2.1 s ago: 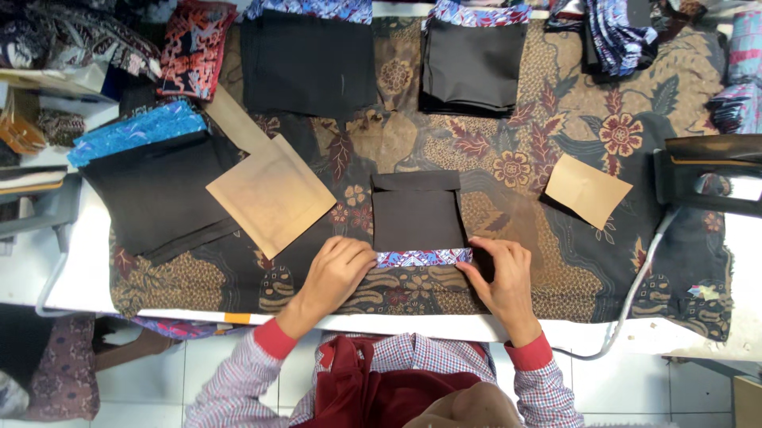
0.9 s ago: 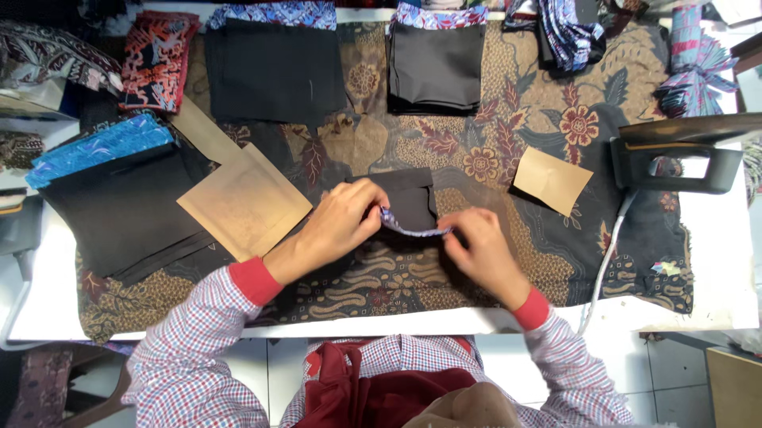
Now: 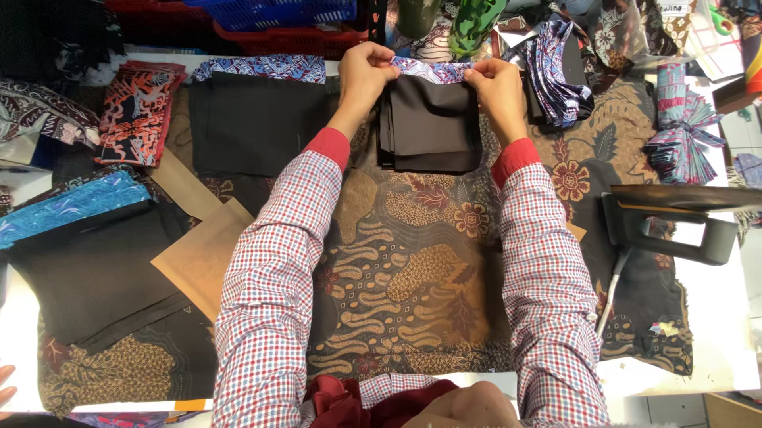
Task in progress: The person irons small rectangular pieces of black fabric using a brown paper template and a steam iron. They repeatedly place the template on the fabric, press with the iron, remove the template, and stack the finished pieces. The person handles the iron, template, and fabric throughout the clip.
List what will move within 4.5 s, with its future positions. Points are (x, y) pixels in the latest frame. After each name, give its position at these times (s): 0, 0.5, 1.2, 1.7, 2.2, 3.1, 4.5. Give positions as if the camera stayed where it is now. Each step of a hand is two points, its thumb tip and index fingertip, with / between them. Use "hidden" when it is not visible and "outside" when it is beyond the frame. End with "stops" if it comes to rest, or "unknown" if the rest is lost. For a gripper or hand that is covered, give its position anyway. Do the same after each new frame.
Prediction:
black fabric piece with blue patterned trim: (433, 109) (434, 107) (433, 110) (432, 115) (425, 125) stops
black fabric piece with blue patterned trim: (262, 117) (262, 117) (262, 117) (262, 117) (262, 117) (262, 117) (279, 121)
dark steam iron with metal soleplate: (675, 221) (675, 221) (675, 221) (675, 221) (675, 221) (486, 202) (662, 219)
left hand: (396, 70)/(390, 56) (391, 58)/(388, 47) (428, 158)/(426, 144) (403, 143)/(402, 139) (386, 148)/(400, 142) (254, 140)/(233, 128) (278, 89)/(282, 63)
right hand: (468, 71)/(472, 73) (471, 68)/(491, 68) (477, 143)/(472, 132) (473, 156)/(463, 144) (634, 248)/(694, 254) (469, 177)/(498, 173) (671, 235)/(673, 231)

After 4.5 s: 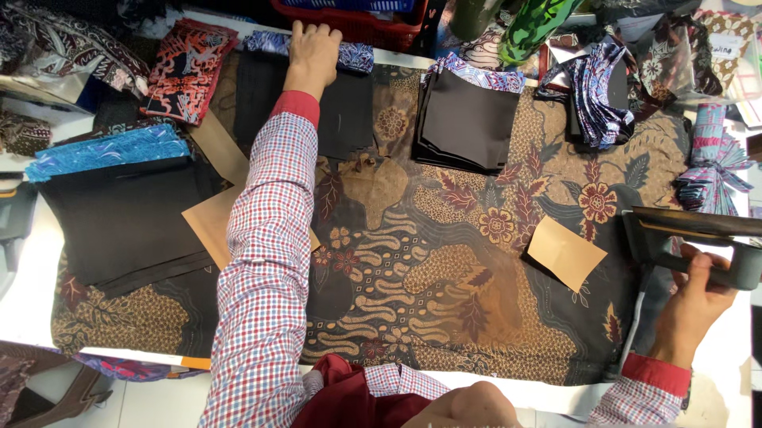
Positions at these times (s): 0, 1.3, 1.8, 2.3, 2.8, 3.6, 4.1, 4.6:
black fabric piece with blue patterned trim: (321, 95) (322, 91) (403, 122) (423, 252) (418, 263) (421, 228) stops
large square brown paper template: (217, 224) (217, 224) (217, 224) (217, 224) (253, 227) (418, 279) (422, 274) (417, 282)
dark steam iron with metal soleplate: (698, 244) (660, 240) stops
left hand: (326, 63)/(335, 38) (328, 60)/(329, 50) (390, 107)/(386, 107) (430, 305)/(430, 292) (305, 258)/(304, 239) (418, 336)/(427, 310) (389, 299)/(397, 250) (385, 316)/(388, 242)
right hand: (704, 261)/(706, 258) (689, 338)/(723, 337) (640, 322)/(661, 317) (456, 312)/(458, 290) (447, 324)/(449, 307) (462, 292)/(462, 275) (457, 288)/(461, 268) (444, 313)/(450, 286)

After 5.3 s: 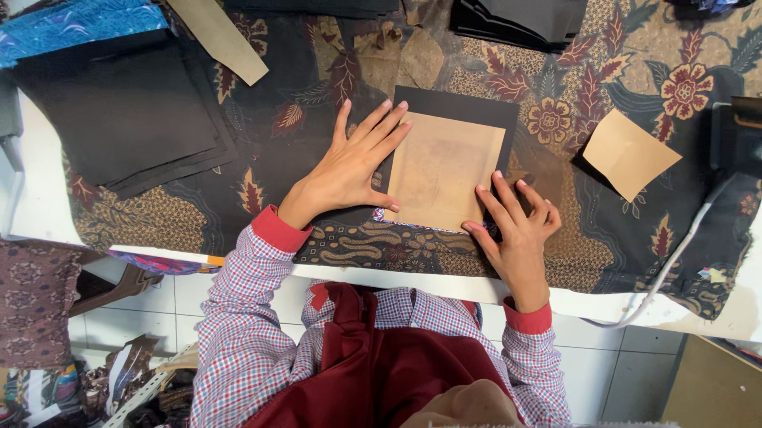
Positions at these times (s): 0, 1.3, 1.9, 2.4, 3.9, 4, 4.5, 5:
black fabric piece with blue patterned trim: (456, 106) (456, 106) (456, 106) (456, 106) (475, 117) (477, 116) (473, 114) (470, 113)
large square brown paper template: (443, 171) (465, 166) (452, 171) (455, 176) (465, 177) (465, 178) (475, 172) (468, 167)
dark steam iron with metal soleplate: (738, 136) (738, 136) (738, 136) (738, 136) (738, 136) (738, 136) (738, 136) (702, 219)
left hand: (394, 214)/(408, 122) (401, 218)/(412, 122) (397, 219)/(411, 124) (398, 221)/(412, 126) (455, 225)/(515, 200) (455, 224)/(506, 201) (453, 229)/(499, 200) (454, 228)/(496, 195)
right hand: (464, 226)/(482, 189) (466, 226)/(484, 189) (465, 228)/(483, 192) (464, 231)/(483, 193) (485, 237)/(500, 222) (481, 241)/(495, 221) (668, 214)/(749, 221) (725, 215)/(723, 226)

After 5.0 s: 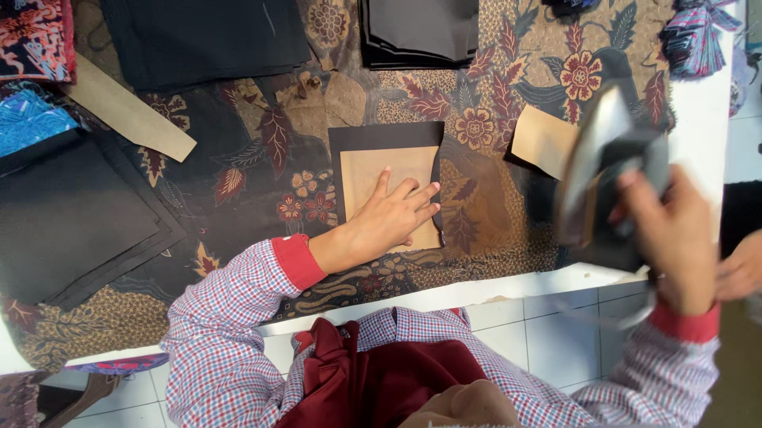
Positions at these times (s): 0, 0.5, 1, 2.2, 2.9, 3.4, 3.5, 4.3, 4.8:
large square brown paper template: (391, 199) (384, 200) (382, 203) (387, 203) (388, 199) (386, 202) (384, 204) (389, 214) (387, 227)
small brown paper piece: (543, 141) (543, 141) (543, 141) (543, 141) (549, 139) (452, 199) (448, 185) (531, 111) (542, 131)
dark steam iron with metal soleplate: (614, 184) (462, 252) (453, 212) (672, 156) (660, 104) stops
left hand: (406, 243)/(436, 203) (403, 243)/(426, 204) (403, 244)/(418, 198) (399, 242)/(427, 183) (399, 242)/(426, 182) (389, 239)/(422, 167) (384, 236)/(424, 157) (393, 237)/(408, 203) (318, 233)/(320, 221)
right hand: (631, 178)/(633, 186) (471, 248)/(497, 253) (463, 205)/(494, 209) (671, 207)/(698, 192) (532, 163)/(522, 127) (459, 227)/(434, 203) (458, 210)/(430, 188) (531, 132)/(533, 85) (372, 244)/(359, 196)

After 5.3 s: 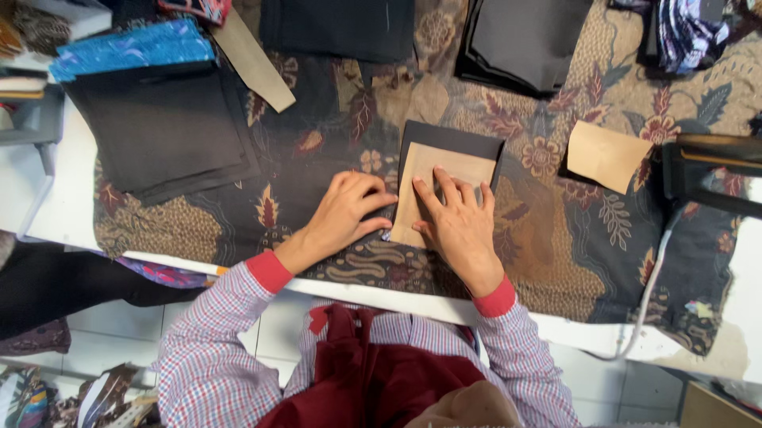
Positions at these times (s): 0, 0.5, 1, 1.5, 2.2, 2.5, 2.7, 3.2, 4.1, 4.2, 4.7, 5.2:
black fabric piece with blue patterned trim: (452, 140) (458, 141) (460, 141) (458, 135) (460, 132) (462, 135) (464, 137) (470, 140) (487, 141) (487, 137) (463, 140) (454, 137)
dark steam iron with metal soleplate: (717, 174) (717, 174) (733, 176) (488, 267) (434, 263) (425, 260) (424, 247) (431, 229) (444, 177) (446, 171) (746, 180) (751, 175)
left hand: (388, 226)/(390, 199) (394, 233)/(413, 187) (395, 234)/(415, 189) (393, 229)/(414, 184) (401, 184)/(415, 181) (411, 179)/(410, 182) (418, 183)/(414, 182) (426, 130)/(424, 132) (395, 227)/(394, 217) (397, 230)/(396, 225) (414, 232)/(414, 223) (419, 231)/(419, 204)
right hand: (416, 226)/(417, 176) (418, 224)/(424, 179) (725, 191)/outside (492, 270)/(529, 266) (423, 264)/(450, 266) (417, 259)/(443, 263) (415, 242)/(439, 245) (419, 215)/(445, 221) (435, 144)/(462, 152) (435, 136)/(464, 143) outside (669, 214)/(711, 218)

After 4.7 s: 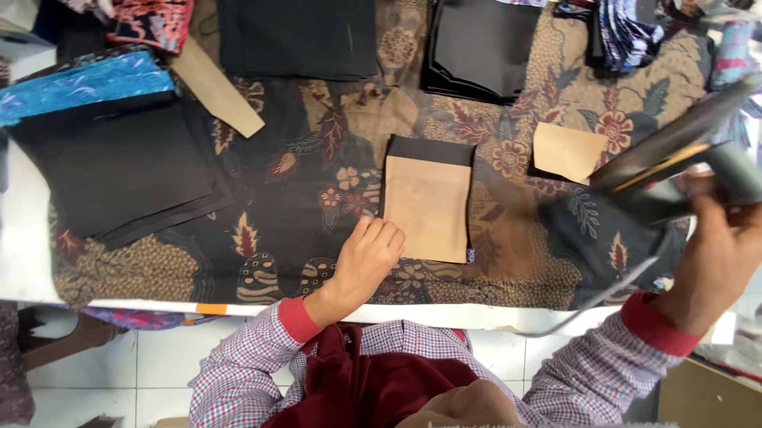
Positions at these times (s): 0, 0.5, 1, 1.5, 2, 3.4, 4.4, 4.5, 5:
black fabric piece with blue patterned trim: (431, 152) (423, 151) (413, 151) (437, 152) (462, 156) (441, 162) (444, 174) (439, 173) (435, 168)
large square brown paper template: (426, 209) (426, 209) (426, 209) (426, 209) (426, 209) (447, 226) (450, 224) (448, 224) (440, 220)
small brown paper piece: (568, 152) (568, 152) (476, 121) (384, 176) (395, 135) (614, 135) stops
dark steam iron with metal soleplate: (679, 160) (682, 154) (682, 154) (682, 154) (682, 154) (682, 154) (682, 154) (682, 154) (681, 130)
left hand: (396, 246)/(396, 237) (401, 244)/(398, 218) (400, 236)/(399, 214) (406, 237)/(402, 222) (421, 218)/(417, 203) (468, 221)/(475, 189) stops
right hand: (702, 187)/(729, 169) (622, 198)/(657, 198) (476, 163)/(452, 146) (399, 208)/(372, 198) (407, 162)/(377, 151) (485, 170)/(491, 163) (499, 201)/(506, 178) (543, 200)/(553, 185) (699, 163)/(716, 170)

